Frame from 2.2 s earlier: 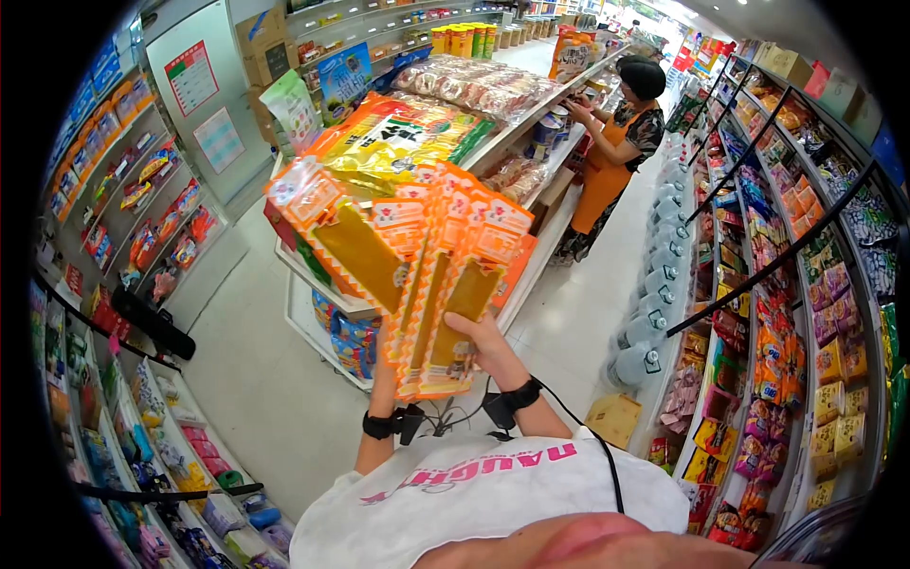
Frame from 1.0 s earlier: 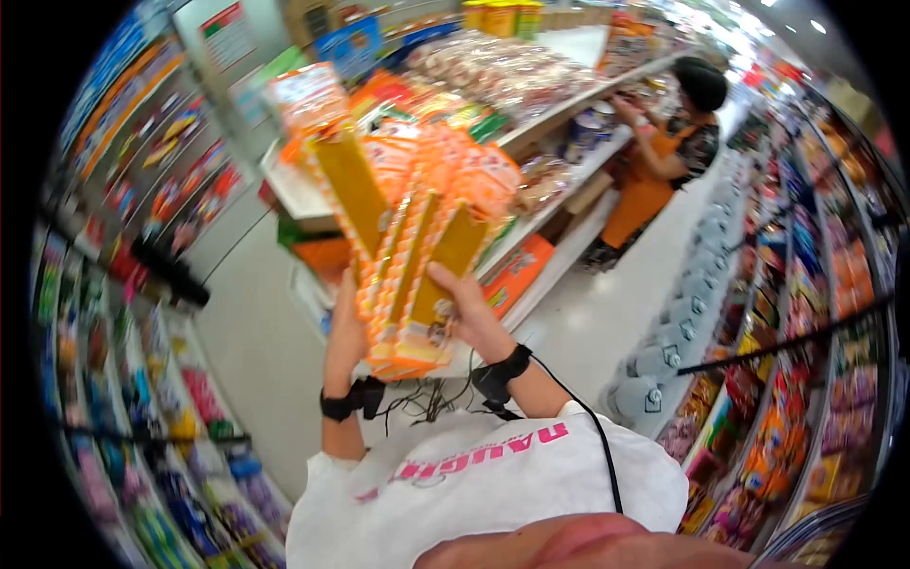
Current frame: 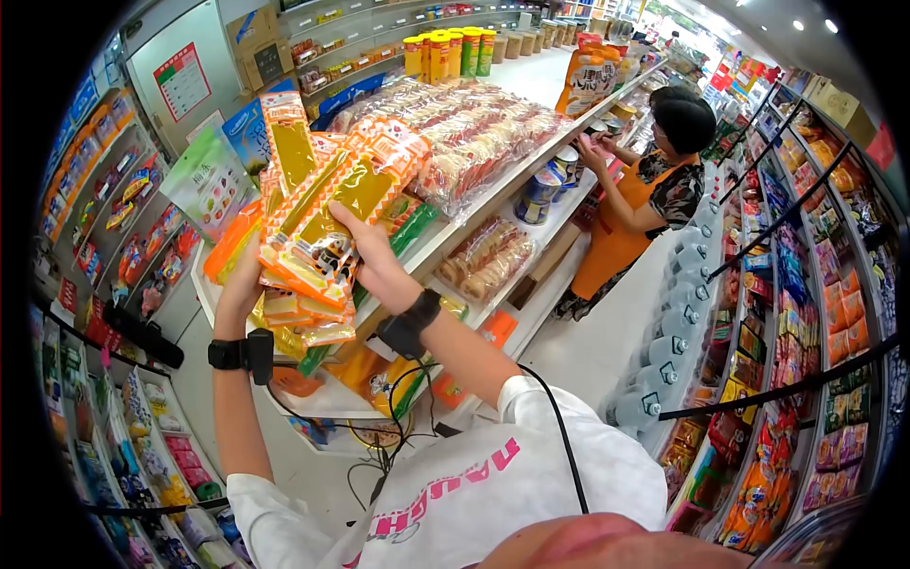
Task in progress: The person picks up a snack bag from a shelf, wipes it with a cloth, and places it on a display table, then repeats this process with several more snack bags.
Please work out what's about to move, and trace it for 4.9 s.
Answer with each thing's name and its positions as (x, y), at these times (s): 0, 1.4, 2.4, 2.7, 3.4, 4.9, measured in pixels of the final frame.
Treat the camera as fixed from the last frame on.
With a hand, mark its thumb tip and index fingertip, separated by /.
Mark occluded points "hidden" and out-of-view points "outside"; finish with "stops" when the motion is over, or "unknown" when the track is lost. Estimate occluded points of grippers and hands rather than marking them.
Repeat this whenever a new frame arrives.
grey cloth: hidden (226, 225) (221, 418) (233, 447) (245, 460) (269, 423)
left hand: (264, 233)/(282, 231) (222, 239)/(206, 215) (206, 434)/(185, 414) (219, 465)/(198, 448) (230, 475)/(209, 460) (247, 441)/(221, 415)
right hand: (335, 206)/(333, 204) (327, 238)/(355, 194) (351, 245)/(365, 224) (353, 255)/(371, 226) (292, 241)/(315, 200) (286, 417)/(270, 388)

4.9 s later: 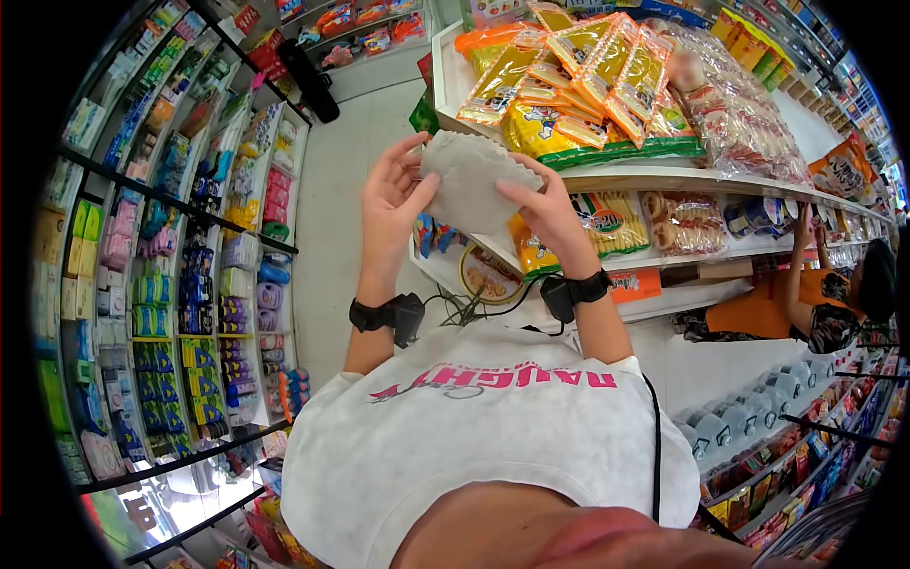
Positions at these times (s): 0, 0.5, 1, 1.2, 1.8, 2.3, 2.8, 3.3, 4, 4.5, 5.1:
grey cloth: (473, 181) (536, 190) (567, 201) (550, 202) (459, 203) (386, 255) (324, 257) (369, 223) (420, 219) (500, 202) (536, 268)
long orange-edged snack packet: (498, 83) (504, 86) (512, 75) (503, 83) (421, 173) (299, 243) (288, 219) (331, 183) (430, 268) (461, 291) (496, 295)
left hand: (441, 178)/(430, 139) (479, 138)/(472, 98) (481, 123)/(492, 91) (470, 124)/(483, 99) (400, 229)/(397, 180) (313, 239)/(318, 211) (300, 244)/(318, 216) (328, 228)/(356, 188) (435, 266)/(441, 212) (481, 279)/(482, 234) (501, 263)/(502, 246)
right hand: (499, 188)/(493, 157) (558, 183)/(547, 170) (599, 194)/(583, 180) (582, 192)/(566, 180) (435, 199)/(427, 193) (368, 258)/(372, 255) (326, 285)/(324, 241) (370, 269)/(359, 219) (432, 259)/(418, 215) (494, 217)/(495, 191) (517, 248)/(515, 225)

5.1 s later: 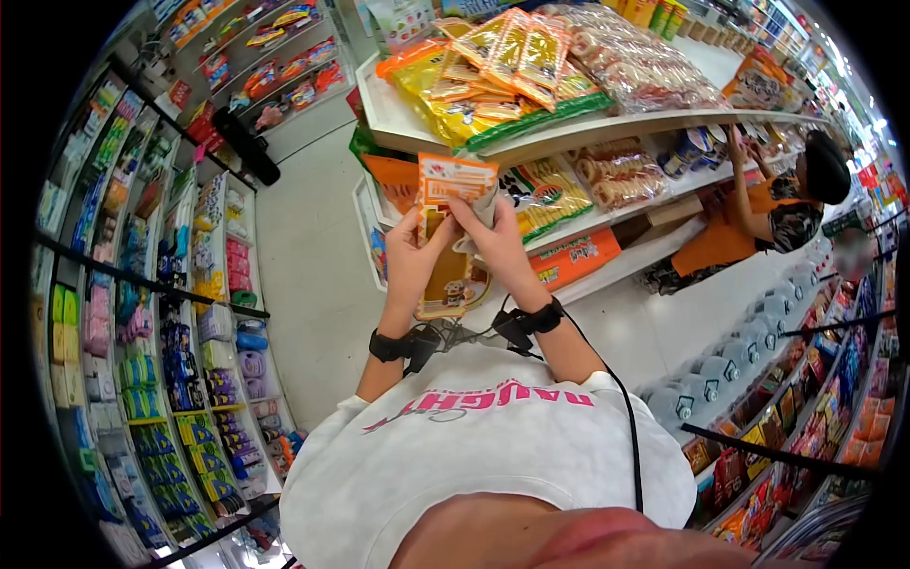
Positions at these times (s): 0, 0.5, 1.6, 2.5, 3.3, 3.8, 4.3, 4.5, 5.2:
grey cloth: (483, 216) (485, 213) (475, 227) (289, 312) (410, 134) (309, 142) (311, 134) (338, 108) (450, 108)
long orange-edged snack packet: (454, 239) (450, 191) (408, 181) (264, 258) (360, 203) (358, 90) (390, 84) (404, 73) (399, 63)
left hand: (453, 221)/(451, 208) (440, 204)/(412, 183) (431, 236)/(418, 225) (265, 313)/(270, 304) (306, 241)/(315, 233) (315, 131)/(324, 123) (343, 92)/(351, 86) (362, 87)/(358, 71) (362, 89)/(368, 76)
right hand: (462, 201)/(456, 186) (463, 218)/(460, 212) (471, 253)/(468, 231) (282, 322)/(286, 301) (390, 136)/(407, 126) (316, 161)/(305, 130) (316, 151)/(310, 116) (344, 128)/(339, 98) (448, 96)/(464, 100)

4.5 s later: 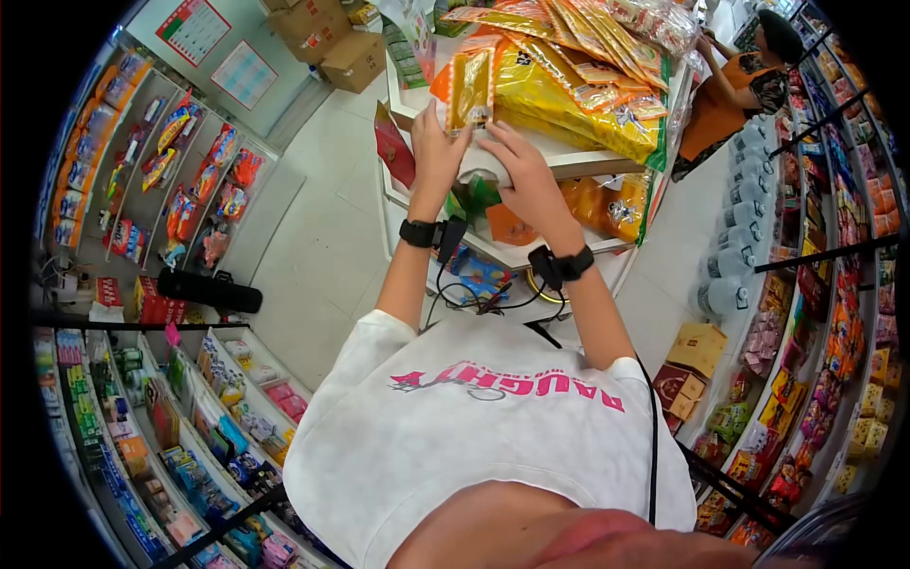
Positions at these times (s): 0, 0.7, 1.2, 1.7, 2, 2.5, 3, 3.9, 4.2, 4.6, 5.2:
grey cloth: (483, 159) (663, 127) (667, 127) (654, 147) (619, 172) (589, 195) (674, 179) (640, 84) (652, 84) (688, 97) (657, 155)
long orange-edged snack packet: (471, 88) (467, 77) (465, 84) (497, 84) (504, 128) (496, 119) stops
long orange-edged snack packet: hidden hidden hidden hidden hidden hidden hidden (642, 36) (652, 47) (659, 60) (652, 78)
left hand: (462, 121)/(438, 101) (478, 123)/(471, 103) (478, 129)/(464, 104) (525, 149)/(514, 111) (516, 164)/(515, 132) (472, 203)/(478, 190) (546, 195)/(551, 185) (642, 196)/(638, 187) (638, 200)/(636, 191) (632, 194)/(630, 188) (588, 137)/(599, 132)
right hand: (506, 183)/(483, 145) (669, 117)/(663, 114) (682, 114)/(679, 112) (665, 134)/(658, 129) (626, 155)/(626, 150) (593, 188)/(597, 180) (684, 172)/(685, 163) (643, 92)/(648, 68) (657, 95)/(661, 79) (681, 93)/(686, 83) (657, 164)/(660, 131)

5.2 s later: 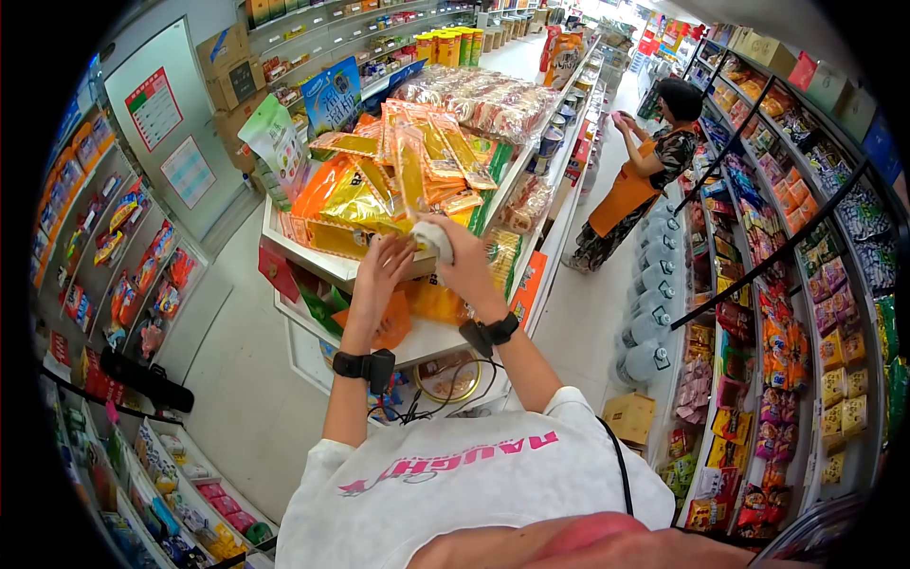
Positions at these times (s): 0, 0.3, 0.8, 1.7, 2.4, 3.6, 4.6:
grey cloth: (434, 242) (413, 278) (392, 311) (520, 270) (533, 289) (336, 344) (242, 365)
long orange-edged snack packet: (411, 174) (389, 200) (363, 208) (509, 205) (530, 220) (308, 267) (240, 399)
long orange-edged snack packet: hidden (369, 196) (335, 205) (382, 215) (359, 172) (360, 184) (360, 184)
left hand: (373, 241)/(396, 233) (378, 233)/(398, 229) (366, 240)/(375, 228) (393, 231)/(382, 217) (365, 178)/(347, 168) (318, 319)/(329, 288) (220, 381)/(237, 351)
right hand: (440, 250)/(429, 219) (424, 284)/(405, 258) (393, 319)/(375, 282) (501, 264)/(505, 256) (520, 278)/(520, 272) (334, 347)/(325, 297) (242, 387)/(227, 358)

